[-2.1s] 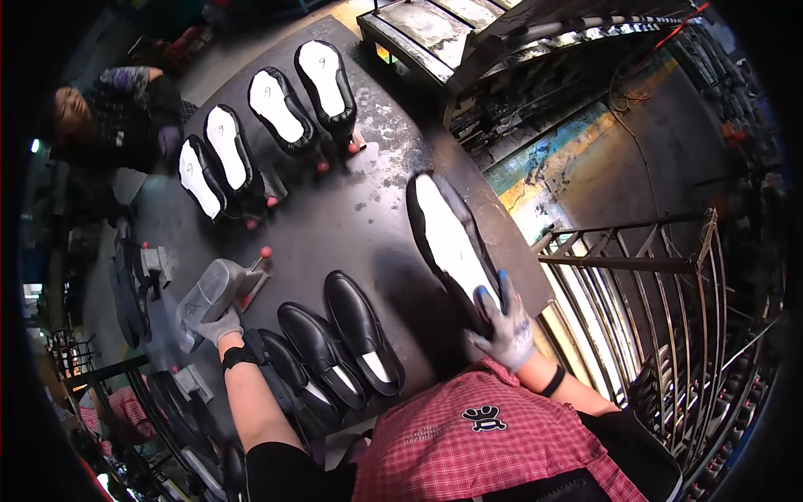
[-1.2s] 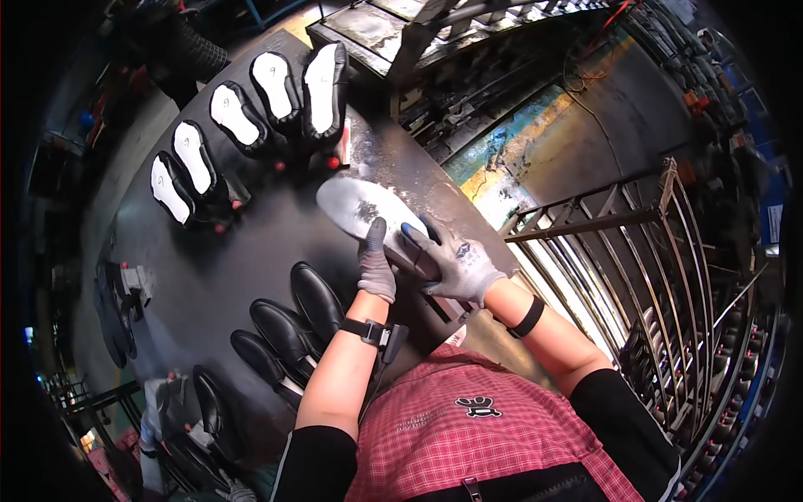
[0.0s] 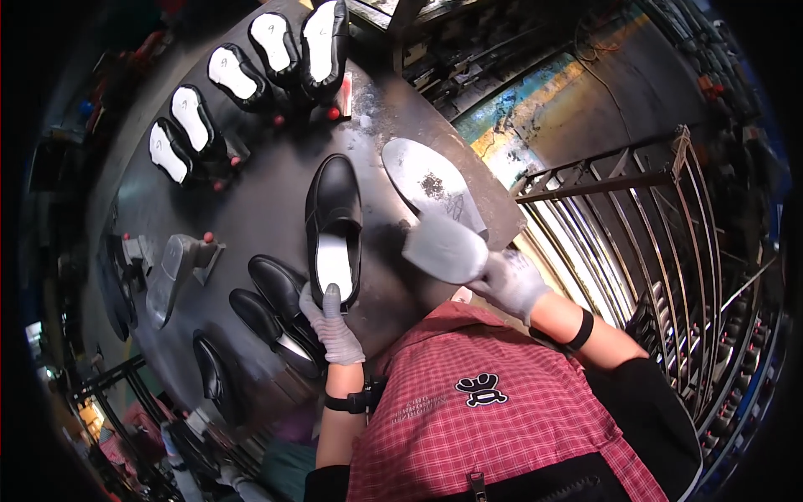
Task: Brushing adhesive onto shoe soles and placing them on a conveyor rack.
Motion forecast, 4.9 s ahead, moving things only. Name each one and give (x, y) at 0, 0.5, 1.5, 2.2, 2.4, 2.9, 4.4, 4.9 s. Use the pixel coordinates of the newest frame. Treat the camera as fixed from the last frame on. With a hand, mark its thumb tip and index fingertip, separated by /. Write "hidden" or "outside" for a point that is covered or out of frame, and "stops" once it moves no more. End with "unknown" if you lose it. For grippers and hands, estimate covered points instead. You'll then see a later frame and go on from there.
black shoe on last, white insole: (169, 152) (169, 152) (169, 152) (169, 152) (160, 122) (153, 94) stops
black shoe on last, white insole: (193, 120) (193, 120) (193, 120) (190, 118) (186, 98) (176, 70) stops
black shoe on last, white insole: (322, 44) (322, 44) (322, 44) (322, 44) (322, 44) (322, 44) (319, 51) (297, 64)
black loafer upper: (334, 231) (328, 148) (418, 203) (432, 186) (423, 158) (418, 145) (373, 89) (327, 31)
left hand: (329, 286)/(312, 281) (340, 135)/(307, 121) (507, 248)/(496, 227) (227, 153)/(192, 142) (215, 134)/(185, 122) (217, 87)/(191, 78) (300, 76)/(317, 73) (293, 83)/(315, 78)
right hand: (463, 282)/(464, 258) (381, 151)/(379, 146) (472, 243)/(475, 234) (452, 272)/(453, 217) (433, 244)/(439, 184) (416, 232)/(428, 173) (368, 181)/(387, 119) (340, 121)/(346, 41)

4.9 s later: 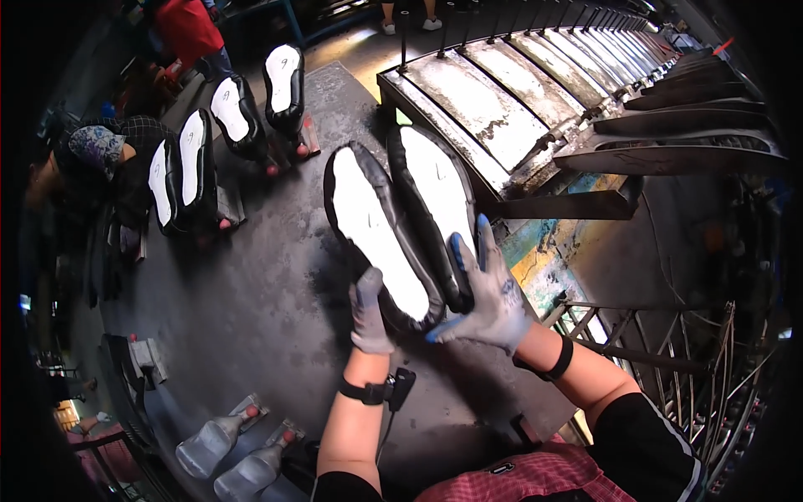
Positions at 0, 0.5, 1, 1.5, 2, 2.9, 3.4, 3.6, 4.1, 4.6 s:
black shoe on last, white insole: (380, 238) (329, 92) stops
black loafer upper: (435, 207) (383, 88) (382, 101) stops
black loafer upper: (356, 479) (356, 479) (356, 479) (356, 479) (356, 479) outside (426, 406) (447, 368) (504, 420) (511, 429)
grey metal shoe last: (211, 444) (211, 444) (205, 458) (350, 430) (512, 409) (511, 411) (527, 466) (527, 466) hidden hidden
grey metal shoe last: (251, 473) (251, 473) (243, 500) outside outside stops
left hand: (373, 269)/(394, 245) (396, 269)/(372, 248) (267, 497)/(254, 481) (267, 483)/(271, 449) outside outside (451, 449)/(413, 432) (497, 384)/(487, 353) (565, 446)/(556, 436) (507, 470)/(501, 459)
right hand: (435, 338)/(460, 229) (354, 147)/(395, 93) (242, 449)/(199, 432) (409, 447)/(385, 414) (525, 455)/(543, 413) (535, 466)/(534, 454) (484, 427)/(485, 404) (503, 408)/(501, 401) (538, 448)/(552, 429) (560, 458)/(556, 431)

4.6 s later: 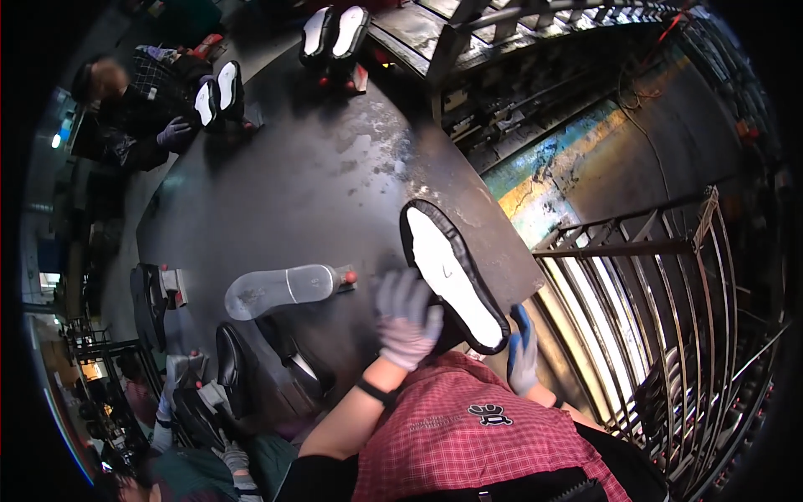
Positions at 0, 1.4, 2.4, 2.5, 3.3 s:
black loafer upper: (296, 355) (295, 348) (337, 255) (338, 243) (441, 249)
grey metal shoe last: (282, 290) (440, 249) (435, 251) (435, 251) hidden
left hand: (438, 308)/(425, 281) (308, 373)/(290, 378) (316, 303)/(298, 291) (335, 285)/(299, 270) (502, 272)/(499, 264)
right hand: (515, 331)/(514, 304) (472, 322)/(484, 260) (435, 325)/(447, 300) (417, 298)/(424, 273) (505, 329)/(533, 298)

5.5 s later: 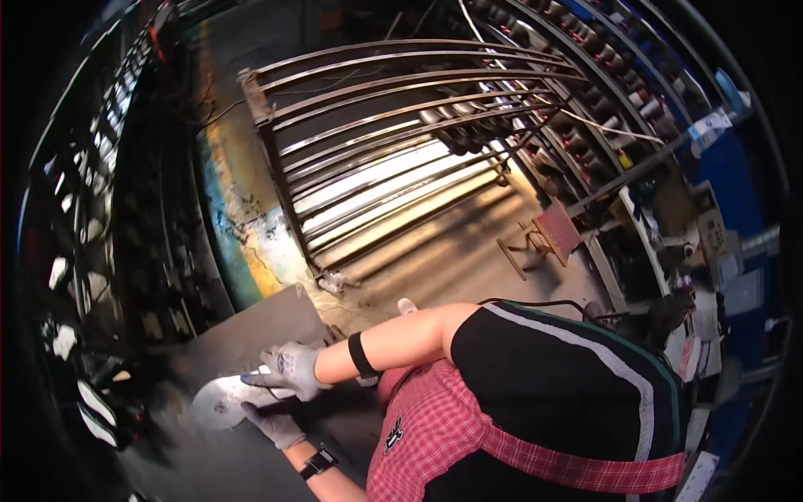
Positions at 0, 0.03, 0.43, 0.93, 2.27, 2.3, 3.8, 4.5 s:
grey metal shoe last: (238, 399) (239, 394) (264, 381) (264, 381) (264, 381) (264, 381) (264, 381) hidden
black loafer upper: hidden hidden (506, 104) (493, 100) (329, 460) (321, 457) (192, 463) (242, 388)
black loafer upper: hidden hidden (476, 114) (476, 114) (329, 473) (326, 470) (295, 431) (295, 431)
black loafer upper: hidden hidden (457, 125) (457, 125) (344, 499) (339, 498) outside outside
black loafer upper: hidden hidden (437, 128) (437, 128) outside outside outside outside
left hand: (241, 406)/(253, 372) (243, 403)/(255, 371) (321, 384)/(320, 374) (467, 195)/(467, 178) (381, 470)/(380, 482) (377, 471)/(376, 483) (203, 436)/(189, 448) (304, 319)/(290, 326)
right hand: (300, 390)/(245, 371) (304, 389)/(249, 369) (418, 263)/(403, 235) (491, 154)/(490, 144) (370, 426)/(342, 427) (362, 426)/(332, 430) (215, 415)/(211, 405) (345, 339)/(335, 331)

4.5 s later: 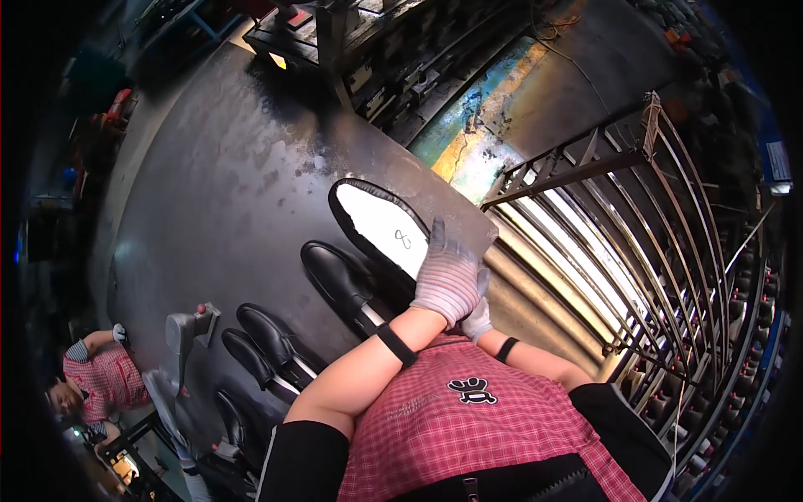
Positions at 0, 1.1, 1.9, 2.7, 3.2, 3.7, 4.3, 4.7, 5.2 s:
grey metal shoe last: (179, 345) (190, 321) (363, 218) (392, 236) (354, 217) hidden hidden hidden hidden
black loafer upper: (389, 236) (304, 131) (223, 78) stops
black loafer upper: (345, 291) (345, 291) (356, 290) (335, 277) (275, 257) (372, 234) (383, 234) (389, 242) (218, 150)
left hand: (486, 267)/(466, 251) (177, 332)/(180, 312) (392, 335)/(369, 333) (345, 329)/(351, 323) (287, 295)/(246, 297) (391, 186)/(395, 205) (481, 274)/(475, 256) (360, 225)/(365, 215) (321, 328)/(293, 318)
right hand: (457, 295)/(458, 280) (319, 200)/(310, 148) (421, 287)/(419, 228) (447, 295)/(447, 268) (356, 279)/(351, 256) (421, 272)/(432, 264) (467, 252)/(456, 243) (443, 315)/(434, 274) (247, 186)/(243, 133)

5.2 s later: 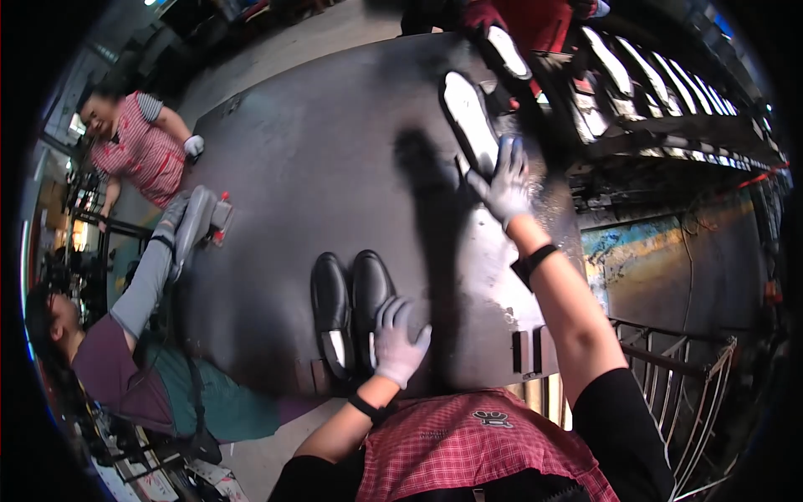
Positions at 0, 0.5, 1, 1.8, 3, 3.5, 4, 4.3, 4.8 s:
grey metal shoe last: (193, 228) (193, 228) (188, 239) (409, 241) (528, 307) (547, 269) hidden hidden hidden
black loafer upper: (470, 123) (450, 91) (450, 91) hidden hidden hidden hidden hidden hidden
black loafer upper: (371, 301) (371, 301) (371, 301) (371, 301) (430, 291) (474, 251) (538, 285) (523, 304) (528, 313)
left hand: (427, 330)/(412, 303) (247, 264)/(240, 268) (184, 231)/(191, 236) (429, 268)/(431, 257) (412, 339)/(414, 328) (476, 288)/(439, 257) (574, 257)/(563, 274) (576, 357)/(565, 346) (567, 358)/(575, 333)
right hand: (470, 174)/(508, 136) (392, 260)/(394, 238) (366, 282)/(368, 248) (460, 295)/(449, 250) (522, 374)/(527, 362) (513, 303)/(521, 283) (548, 333)/(552, 334) (543, 381)/(559, 366) (560, 370)/(557, 352)

